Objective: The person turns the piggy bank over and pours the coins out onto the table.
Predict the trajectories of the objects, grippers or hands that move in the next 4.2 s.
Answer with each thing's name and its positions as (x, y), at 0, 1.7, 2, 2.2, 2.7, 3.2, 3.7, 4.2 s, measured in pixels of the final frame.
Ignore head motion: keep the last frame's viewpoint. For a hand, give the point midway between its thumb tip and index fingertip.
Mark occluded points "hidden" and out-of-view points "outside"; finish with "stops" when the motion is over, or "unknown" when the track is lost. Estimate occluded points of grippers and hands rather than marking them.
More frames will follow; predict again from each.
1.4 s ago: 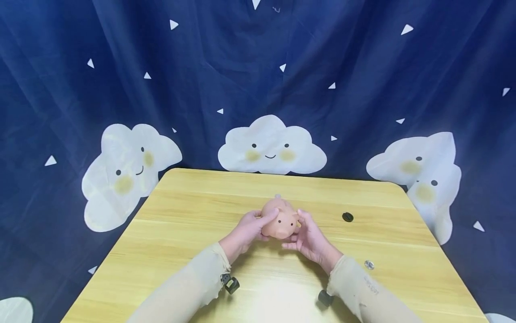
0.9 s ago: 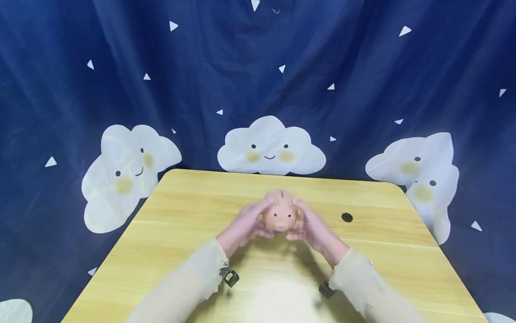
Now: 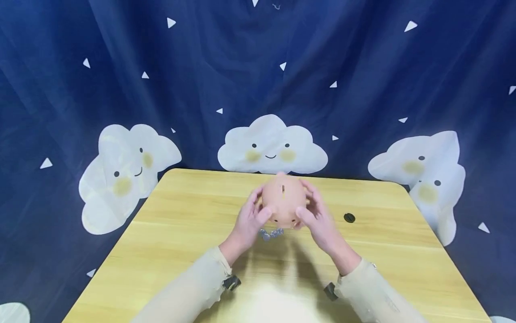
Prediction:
pink piggy bank: (284, 200) hidden (282, 220) (284, 215) (284, 217) (287, 212) (285, 215) (278, 226)

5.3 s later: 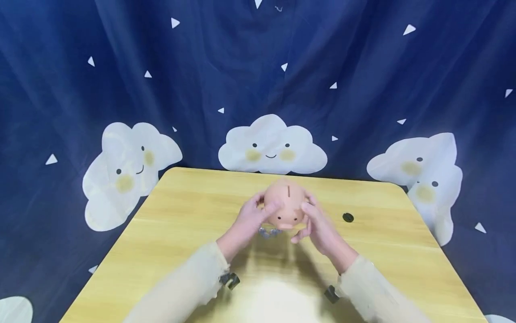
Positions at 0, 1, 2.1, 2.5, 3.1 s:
pink piggy bank: (285, 205) (290, 195) (282, 203) (282, 215) (284, 219)
left hand: (278, 201) (280, 189) (272, 203) (276, 207) (275, 213)
right hand: (295, 199) (300, 185) (291, 198) (293, 203) (293, 210)

